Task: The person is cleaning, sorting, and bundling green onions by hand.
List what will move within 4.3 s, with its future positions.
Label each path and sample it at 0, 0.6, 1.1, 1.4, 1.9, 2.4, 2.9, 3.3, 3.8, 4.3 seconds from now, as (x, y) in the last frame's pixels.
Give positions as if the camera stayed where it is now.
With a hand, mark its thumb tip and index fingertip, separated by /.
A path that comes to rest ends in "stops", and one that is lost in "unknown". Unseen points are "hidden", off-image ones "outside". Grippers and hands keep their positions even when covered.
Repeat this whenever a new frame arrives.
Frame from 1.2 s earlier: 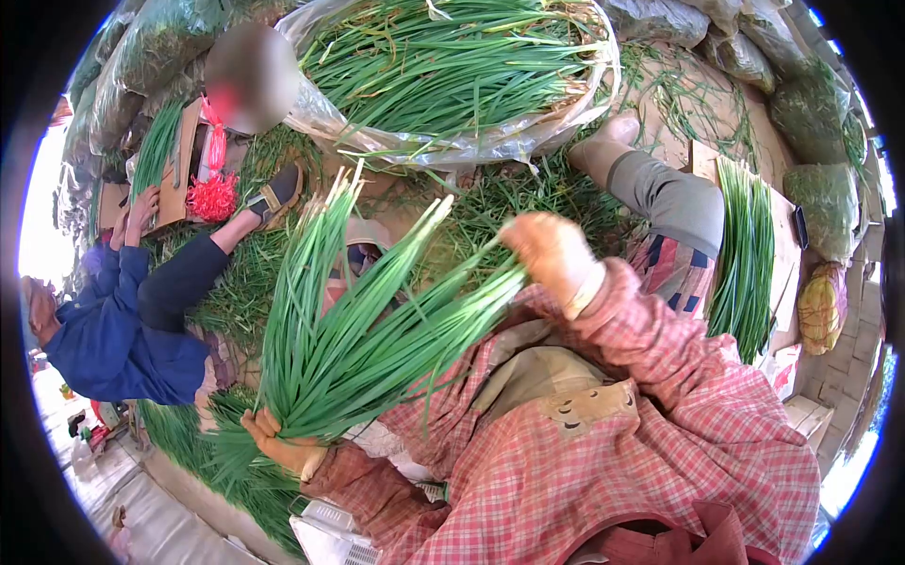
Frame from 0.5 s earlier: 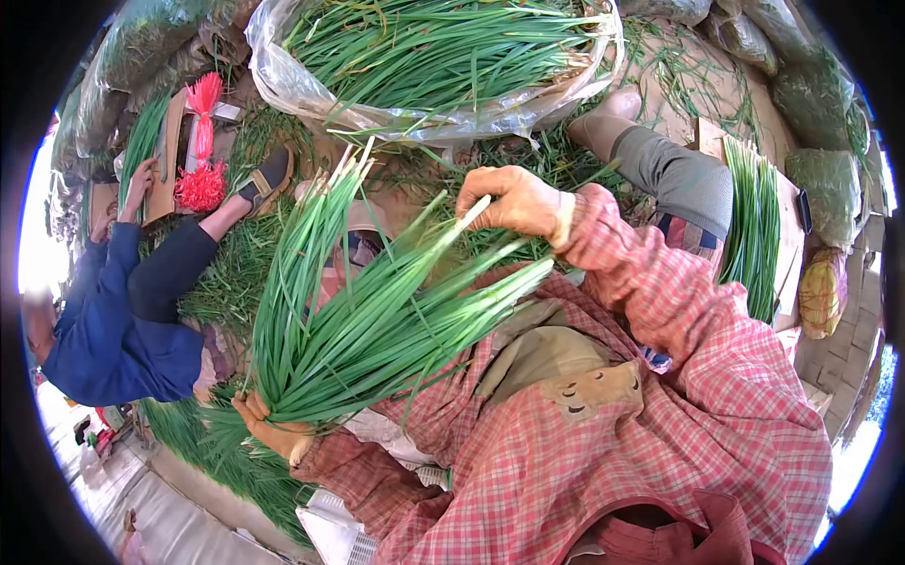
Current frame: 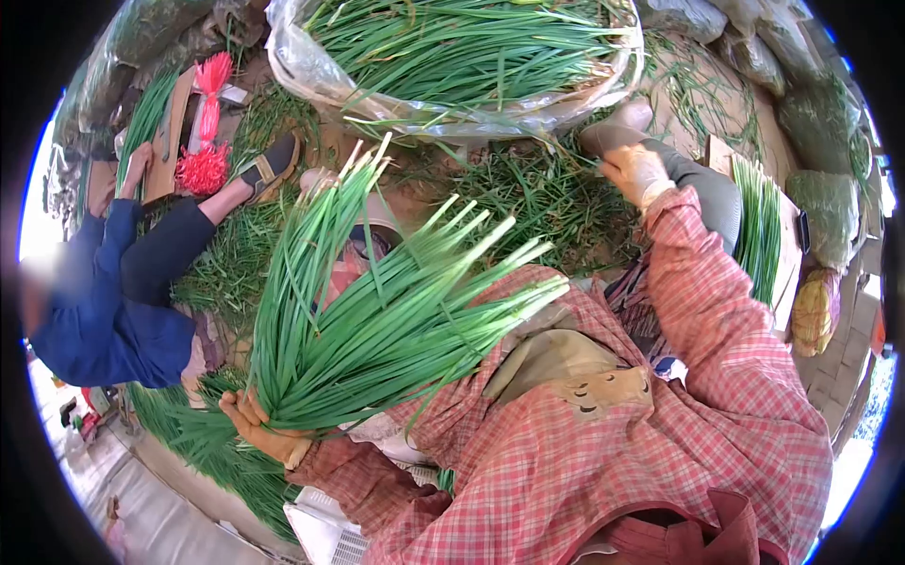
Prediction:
bunch of green onions: (361, 332) (338, 345) (476, 329) (449, 303) (349, 398) (348, 408) (372, 376) (366, 393) (357, 371) (373, 363)
handful of loose onion leaves: hidden hidden hidden hidden hidden hidden hidden hidden (499, 249) (531, 215)
left hand: (227, 404)/(232, 398) (192, 427)/(208, 432) unknown
right hand: (599, 169)/(610, 167) (473, 168)/(474, 176) (445, 234)/(457, 161) (519, 158)/(511, 165) (492, 252)/(472, 181) (361, 258)/(365, 266) (565, 162)/(576, 149) (402, 349)/(406, 300) (468, 208)/(462, 239) (532, 170)/(526, 199)

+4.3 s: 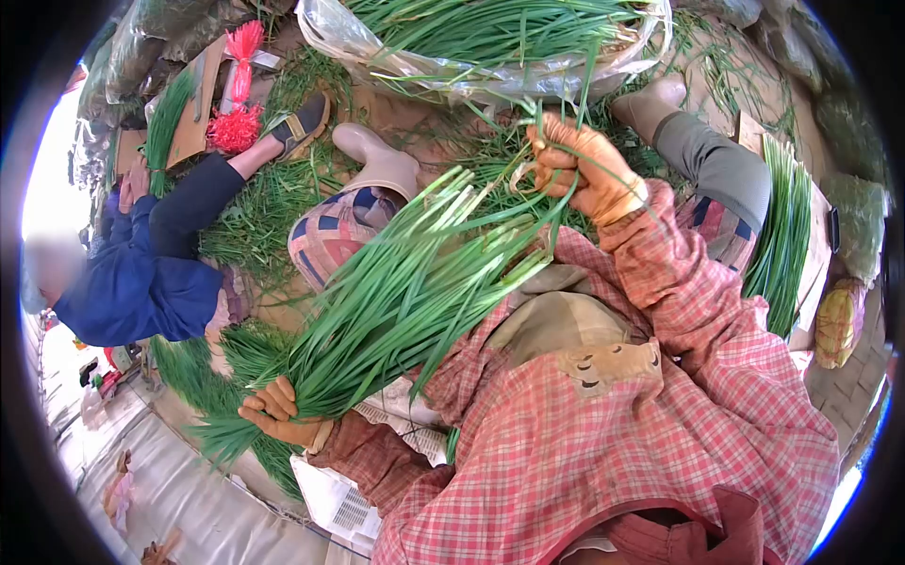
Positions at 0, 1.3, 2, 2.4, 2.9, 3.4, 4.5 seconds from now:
left hand: (239, 408)/(261, 410) (257, 439)/(276, 436) (278, 410)/(286, 408) (333, 402)/(341, 398) (340, 413)/(345, 406) (340, 413)/(346, 407) (366, 407)/(373, 395)
right hand: (545, 114)/(540, 142) (466, 483)/(460, 473) (441, 193)/(443, 189) (542, 160)/(542, 132) (450, 226)/(435, 207) (430, 245)/(446, 193) (474, 205)/(471, 195)

